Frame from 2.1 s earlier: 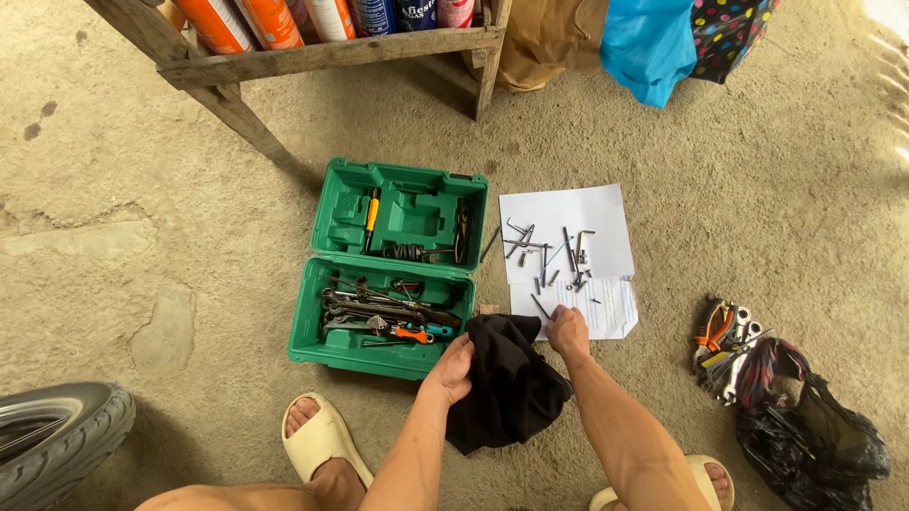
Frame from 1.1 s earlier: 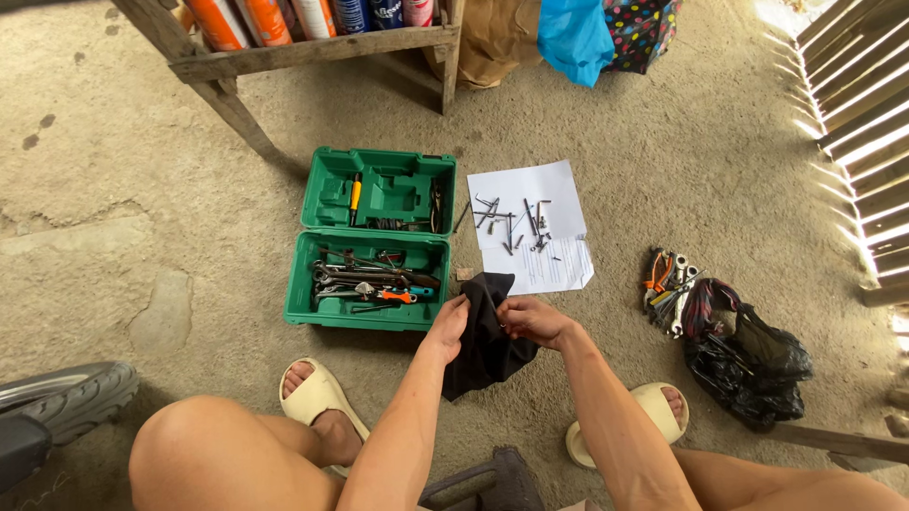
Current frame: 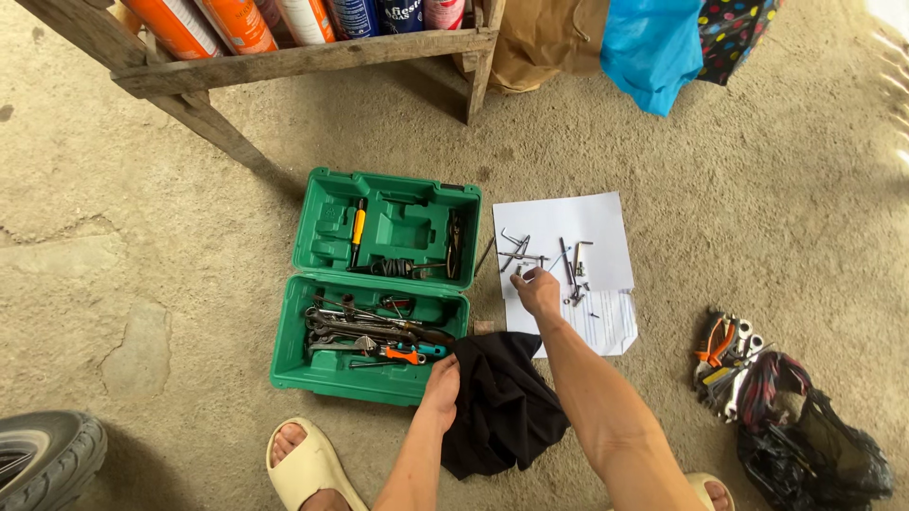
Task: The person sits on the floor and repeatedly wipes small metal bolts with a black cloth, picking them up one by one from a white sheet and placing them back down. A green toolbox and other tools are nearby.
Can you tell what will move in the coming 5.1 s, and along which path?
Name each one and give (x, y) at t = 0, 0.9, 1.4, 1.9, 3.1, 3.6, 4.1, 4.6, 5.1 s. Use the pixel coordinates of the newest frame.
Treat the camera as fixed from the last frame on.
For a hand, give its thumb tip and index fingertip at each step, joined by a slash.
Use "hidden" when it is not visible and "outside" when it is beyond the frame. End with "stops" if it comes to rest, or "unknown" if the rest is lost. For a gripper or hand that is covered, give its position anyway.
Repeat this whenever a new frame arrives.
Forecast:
black cloth: (503, 402) (509, 428) (505, 463) (509, 477) (512, 480) (510, 484) (512, 486) (513, 483) (510, 471)
small silver metal bolt: (518, 271) (514, 380) hidden hidden hidden (544, 463) (541, 464) (529, 465) (518, 464)
left hand: (465, 356)/(478, 357) (485, 370)/(499, 365) (500, 404)/(512, 393) (520, 415)/(527, 404) (511, 416)/(520, 406) (519, 420)/(528, 409) (513, 419)/(526, 412) (519, 422)/(526, 407) (504, 404)/(511, 391)
right hand: (513, 279)/(527, 279) (521, 371)/(515, 373) (533, 415)/(520, 403) (551, 437)/(545, 418) (546, 430)/(537, 414) (539, 434)/(542, 422) (547, 437)/(545, 426) (535, 441)/(534, 428) (520, 443)/(523, 427)

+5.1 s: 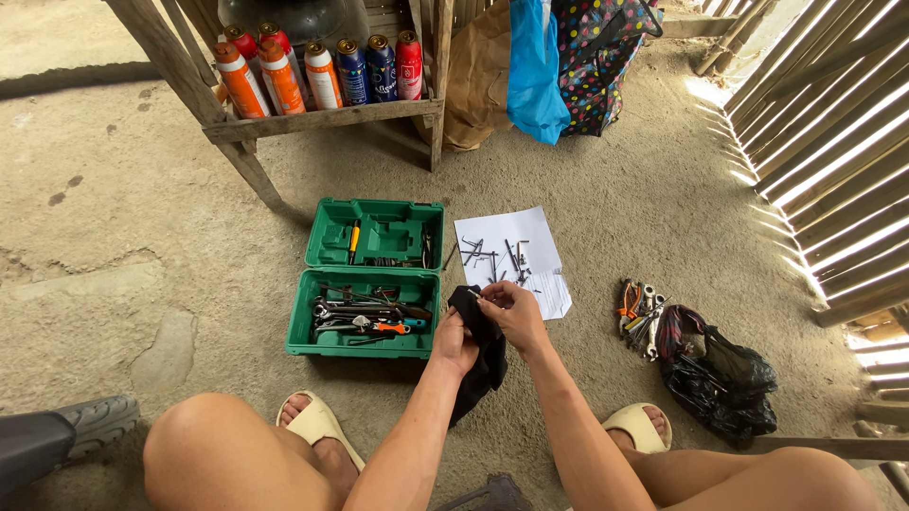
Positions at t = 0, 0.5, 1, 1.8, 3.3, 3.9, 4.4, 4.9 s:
black cloth: (480, 355) (484, 356) (482, 360) (480, 360) (447, 323) (439, 308) (441, 314) (467, 339)
left hand: (469, 303)/(473, 296) (479, 307)/(484, 297) (482, 307)/(489, 306) (467, 305)/(477, 307) (429, 290)/(442, 280) (396, 285)/(393, 271) (418, 284)/(418, 274) (464, 307)/(465, 306)
right hand: (478, 303)/(480, 296) (492, 302)/(488, 291) (497, 307)/(496, 301) (521, 299)/(518, 302) (501, 352)/(500, 339) (489, 340)/(483, 328) (482, 342)/(487, 334) (485, 292)/(480, 288)

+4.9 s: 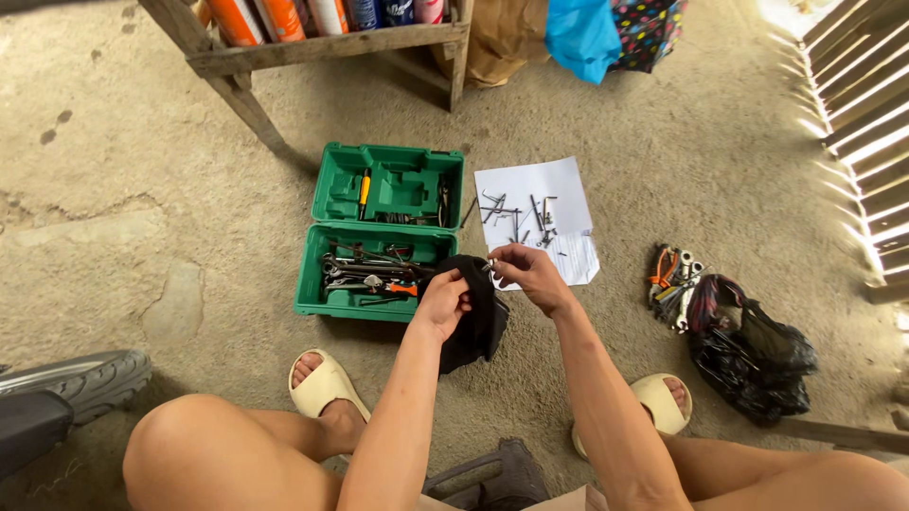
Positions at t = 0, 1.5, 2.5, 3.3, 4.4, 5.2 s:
black cloth: (474, 314) (486, 327) stops
small silver metal bolt: (490, 265) (507, 263) (503, 273) (500, 273) (502, 278) (500, 283)
left hand: (472, 279)/(474, 278) (494, 279)/(498, 279) (492, 277)/(496, 277) (488, 276)/(492, 276) (488, 279)/(491, 282) (481, 286)/(483, 286)
right hand: (496, 265)/(490, 260) (509, 267)/(513, 272) (509, 278)/(507, 269) (509, 276)/(508, 272) (508, 281)/(508, 269) (510, 288)/(504, 276)

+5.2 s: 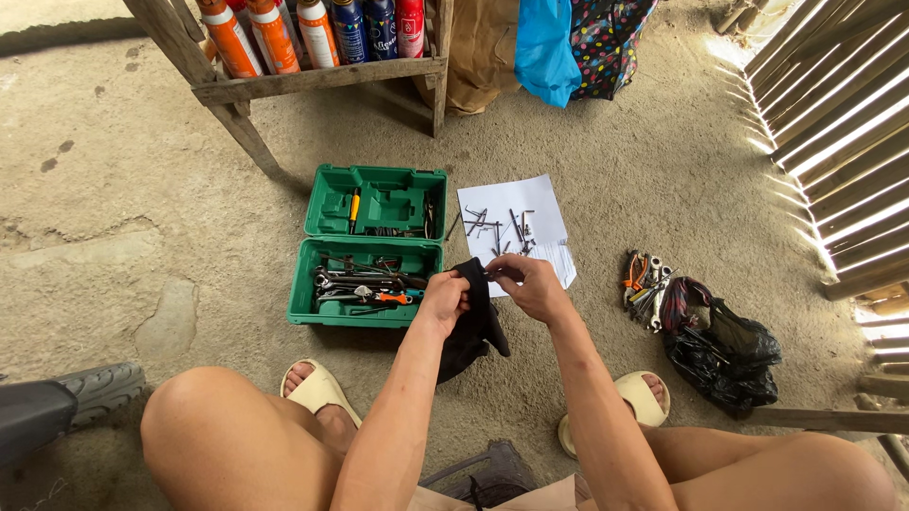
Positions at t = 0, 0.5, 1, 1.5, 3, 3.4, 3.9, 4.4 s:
right hand: (496, 278)/(490, 268) (494, 278)/(490, 265) (492, 271)/(493, 267) (494, 266)/(492, 266) (498, 259)/(497, 280) (494, 271)/(493, 263) stops

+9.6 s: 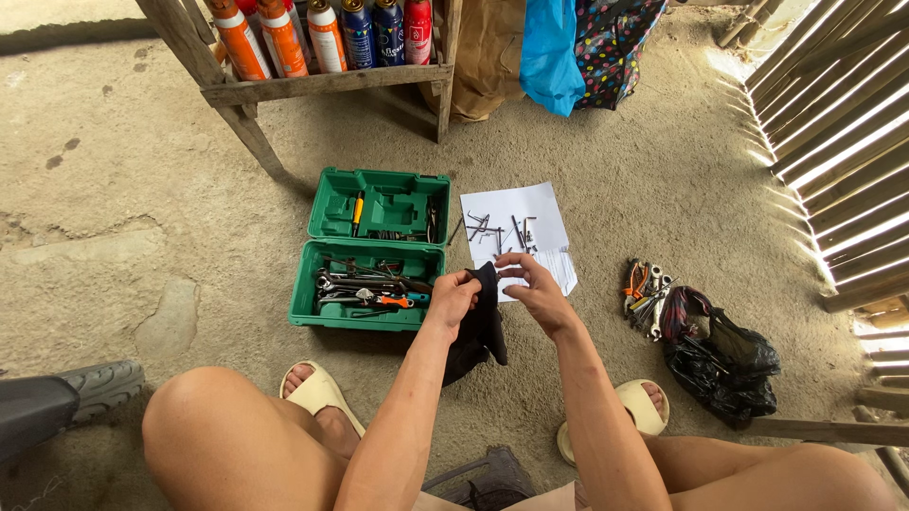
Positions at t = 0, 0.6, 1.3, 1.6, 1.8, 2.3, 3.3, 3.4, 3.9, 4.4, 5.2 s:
black cloth: (477, 325) (476, 325) (469, 327) (452, 322) (465, 323) (488, 312) (484, 329) (480, 328) (456, 325) (444, 318) (436, 308)
small silver metal bolt: (496, 267) hidden hidden hidden hidden hidden hidden hidden (448, 264) hidden hidden
left hand: (481, 283)/(484, 288) (479, 284)/(482, 288) (461, 266)/(474, 255) (450, 266)/(458, 260) (475, 286)/(483, 282) (473, 270)/(479, 262) (476, 274)/(479, 277) (475, 278)/(477, 279) (427, 276)/(430, 270) (392, 265)/(395, 274) (376, 244)/(378, 238)
right hand: (504, 285)/(498, 270) (499, 294)/(494, 265) (496, 293)/(500, 291) (483, 300)/(486, 271) (480, 305)/(477, 297) (490, 272)/(490, 260) (488, 273)/(490, 262) (483, 276)/(485, 266) (458, 258)/(456, 259) (446, 247)/(444, 243) (378, 201)/(379, 199)

